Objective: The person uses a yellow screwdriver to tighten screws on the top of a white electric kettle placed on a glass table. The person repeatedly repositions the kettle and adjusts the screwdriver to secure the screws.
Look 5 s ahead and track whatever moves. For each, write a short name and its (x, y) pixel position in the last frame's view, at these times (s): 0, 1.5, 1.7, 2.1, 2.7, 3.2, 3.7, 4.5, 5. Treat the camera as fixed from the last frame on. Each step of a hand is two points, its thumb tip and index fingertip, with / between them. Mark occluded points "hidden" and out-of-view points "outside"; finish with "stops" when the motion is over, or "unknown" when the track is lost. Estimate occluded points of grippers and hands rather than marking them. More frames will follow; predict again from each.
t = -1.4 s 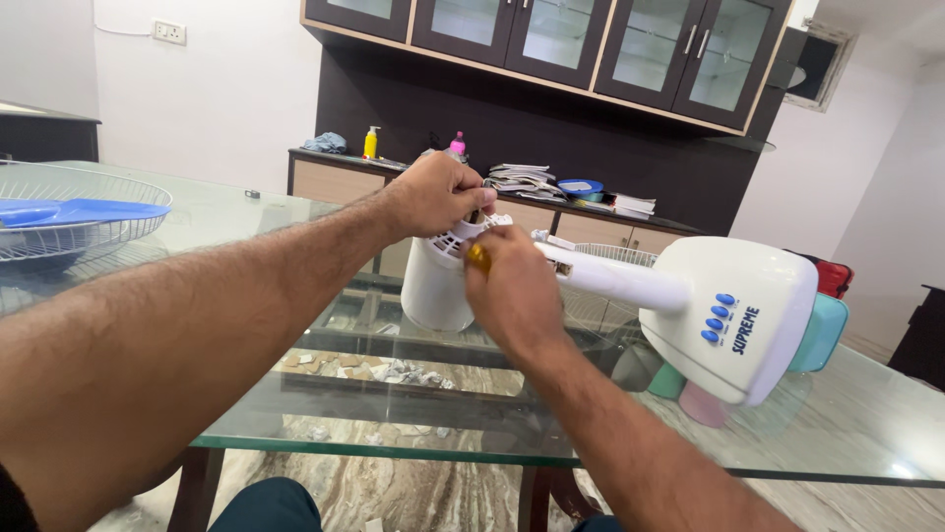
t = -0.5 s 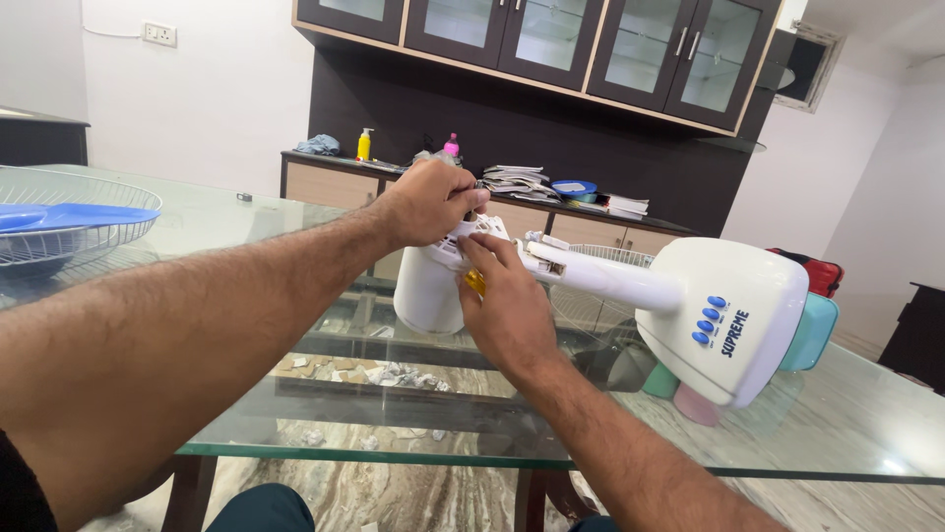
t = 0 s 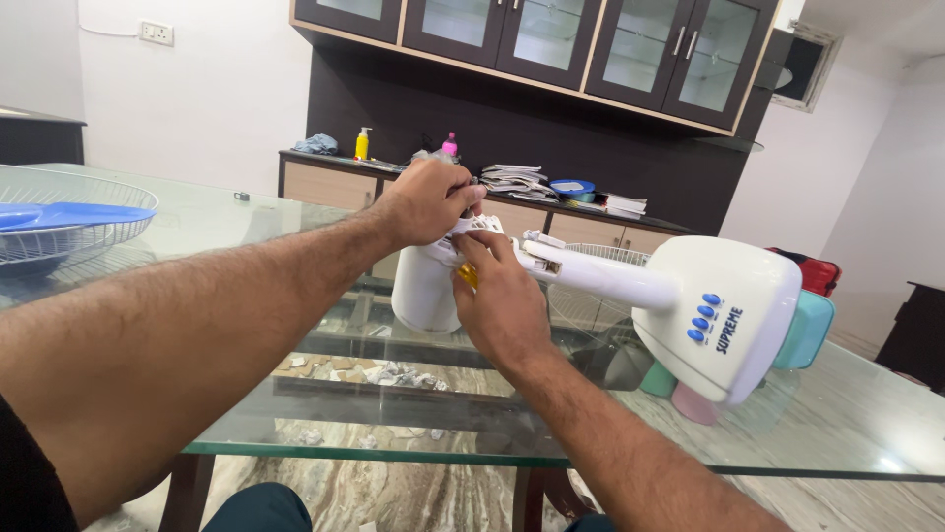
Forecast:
yellow screwdriver: (468, 275) (474, 279) (476, 278) (487, 275) (494, 264) (514, 263) (549, 163) (502, 148) (488, 168)
right hand: (454, 278)/(456, 242) (453, 281)/(457, 238) (453, 282)/(458, 238) (456, 280)/(462, 238) (462, 262)/(475, 220) (475, 254)/(471, 233) (532, 121)/(537, 135) (509, 114)/(503, 111) (496, 141)/(495, 122)

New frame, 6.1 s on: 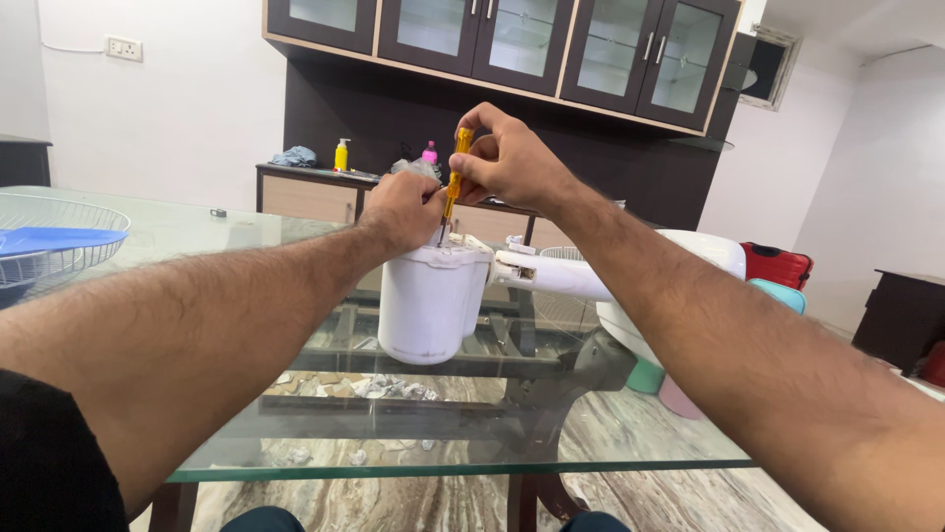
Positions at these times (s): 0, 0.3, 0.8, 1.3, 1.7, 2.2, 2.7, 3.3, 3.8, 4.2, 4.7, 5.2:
right hand: (456, 159)/(461, 143) (444, 161)/(462, 139) (447, 150)/(448, 155) (436, 153)/(455, 152) (445, 151)/(448, 149) (436, 155)/(456, 151) (446, 150)/(447, 157) (443, 142)/(459, 150) (434, 144)/(442, 149) (448, 162)/(459, 153) (448, 163)/(456, 137) (458, 157)/(466, 165)

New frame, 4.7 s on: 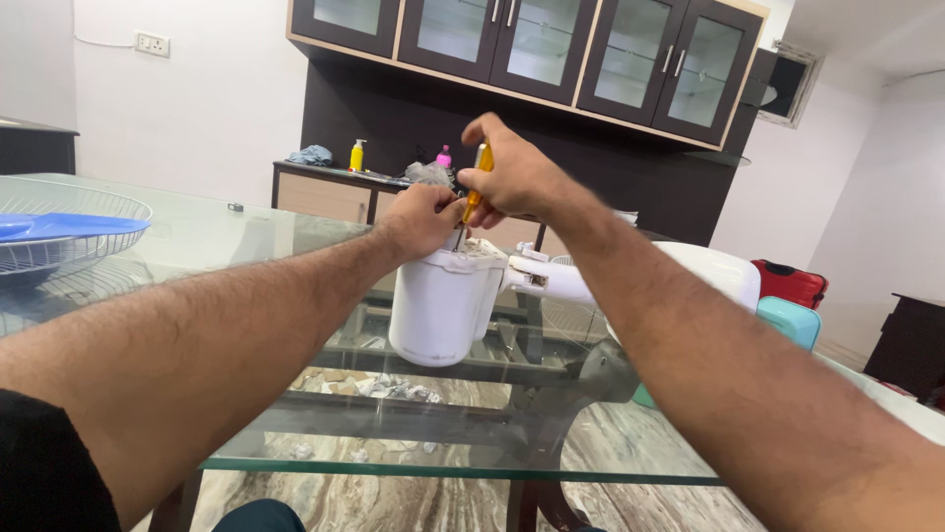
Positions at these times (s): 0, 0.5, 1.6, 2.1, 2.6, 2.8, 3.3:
yellow screwdriver: (474, 195) (475, 195) hidden (516, 335) (509, 335) (511, 335) (551, 311)
left hand: (463, 206)/(457, 218) (463, 200)/(463, 224) (477, 205)/(456, 217) (476, 209)/(459, 226) (474, 207)/(460, 235) (472, 206)/(452, 225) (494, 206)/(473, 221)
right hand: (465, 173)/(474, 147) (475, 167)/(483, 175) (512, 361)/(521, 353) (504, 351)/(508, 346) (503, 347)/(508, 345) (503, 348)/(508, 343) (535, 293)/(540, 278)

